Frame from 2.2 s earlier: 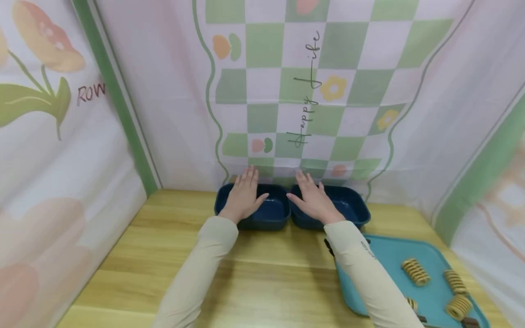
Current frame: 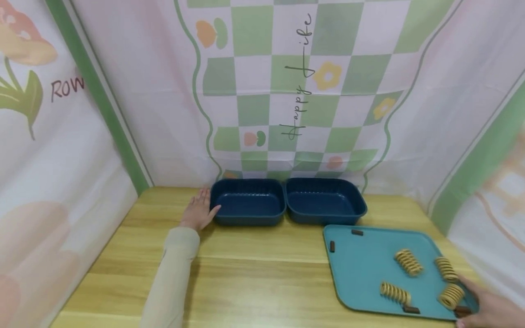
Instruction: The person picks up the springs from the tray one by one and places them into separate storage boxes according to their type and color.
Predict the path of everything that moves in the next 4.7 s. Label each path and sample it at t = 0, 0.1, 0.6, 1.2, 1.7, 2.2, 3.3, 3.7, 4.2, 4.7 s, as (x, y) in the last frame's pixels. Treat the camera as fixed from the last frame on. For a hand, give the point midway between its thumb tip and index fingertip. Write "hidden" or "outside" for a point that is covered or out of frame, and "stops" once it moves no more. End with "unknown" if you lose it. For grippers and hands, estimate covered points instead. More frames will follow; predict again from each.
teal tray: (397, 271) (391, 269) (367, 267) (334, 266) (315, 266) (296, 267) (291, 268) stops
yellow spring: (446, 270) (440, 267) (415, 262) (381, 260) (362, 260) (345, 260) (337, 260) (335, 260) (331, 258) (307, 238)
yellow spring: (413, 261) (406, 260) (383, 258) (349, 256) (331, 257) (313, 257) (307, 258) stops
yellow spring: (405, 264) (399, 262) (377, 260) (343, 259) (324, 259) (307, 260) (300, 261) stops
yellow spring: (395, 293) (390, 292) (367, 290) (329, 290) (310, 289) (290, 291) (282, 292) stops
yellow spring: (451, 296) (445, 294) (420, 289) (382, 287) (362, 287) (342, 287) (335, 288) stops
right hand: (469, 296) (463, 294) (437, 286) (397, 288) (375, 287) (356, 288) (342, 261) (342, 262) (339, 259) (311, 239)

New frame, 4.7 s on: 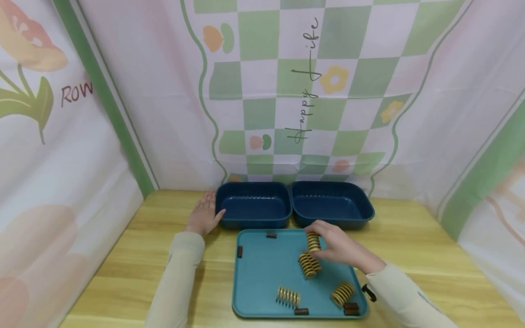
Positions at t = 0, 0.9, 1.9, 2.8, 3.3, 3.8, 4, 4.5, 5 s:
yellow spring: (313, 242) (304, 213) (305, 198) (299, 203) (302, 206) stops
right hand: (318, 243) (314, 212) (311, 198) (311, 203) (311, 201) (321, 223) (320, 246) (319, 262) (320, 261)

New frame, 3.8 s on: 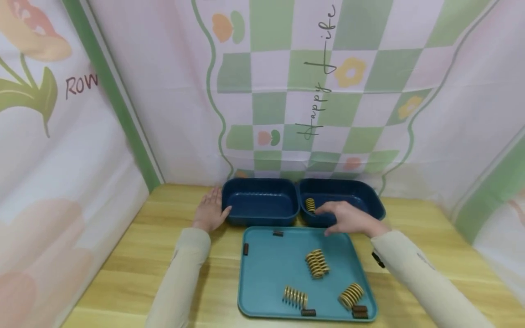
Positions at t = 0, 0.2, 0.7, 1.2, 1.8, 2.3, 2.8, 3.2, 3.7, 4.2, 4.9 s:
yellow spring: (322, 262) (322, 262) (321, 263) (320, 263) (326, 255) (314, 239) (313, 227) (315, 222) (316, 220) (320, 197) (321, 204)
right hand: (330, 224) (329, 247) (328, 264) (328, 263) (333, 254) (322, 237) (323, 225) (326, 220) (326, 217) (329, 196) (330, 203)

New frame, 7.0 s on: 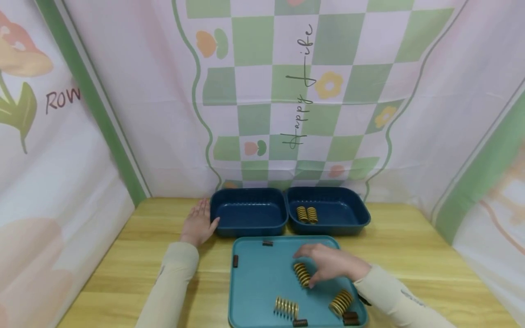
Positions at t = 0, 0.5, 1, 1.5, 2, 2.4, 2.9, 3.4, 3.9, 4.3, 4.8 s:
yellow spring: (303, 275) (303, 275) (301, 275) (301, 276) (297, 266) (288, 251) (294, 236) (299, 219) (316, 198) (324, 209) (314, 213)
right hand: (311, 272) (309, 278) (308, 278) (307, 278) (302, 267) (295, 250) (302, 233) (308, 218) (323, 199) (331, 208) (323, 214)

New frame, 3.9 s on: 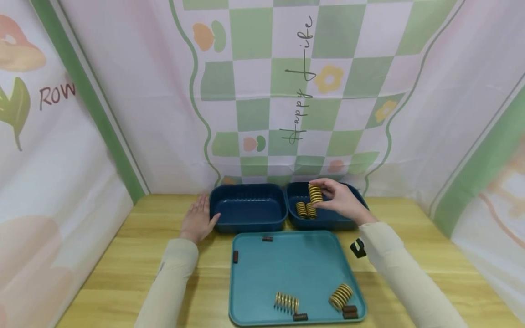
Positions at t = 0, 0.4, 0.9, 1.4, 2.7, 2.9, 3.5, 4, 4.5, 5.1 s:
yellow spring: (316, 194) (324, 204) (314, 209) stops
yellow spring: (286, 302) (286, 302) (286, 302) (286, 302) (286, 302) (285, 303) (283, 294) (275, 280) (268, 264) (270, 257)
right hand: (322, 195) (330, 204) (322, 209) (317, 209) (293, 302) (291, 304) (290, 294) (279, 282) (274, 265) (277, 257)

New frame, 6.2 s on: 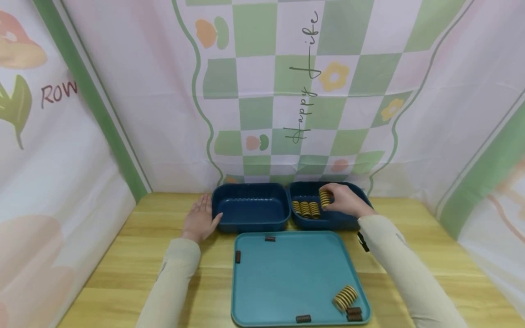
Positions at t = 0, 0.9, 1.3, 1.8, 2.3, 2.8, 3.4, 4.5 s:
yellow spring: (345, 298) (345, 298) (345, 298) (345, 298) (345, 298) (343, 296) (341, 298) (286, 262)
right hand: (332, 200) (331, 210) (335, 205) (338, 225) (345, 278) (349, 298) (349, 301) (290, 256)

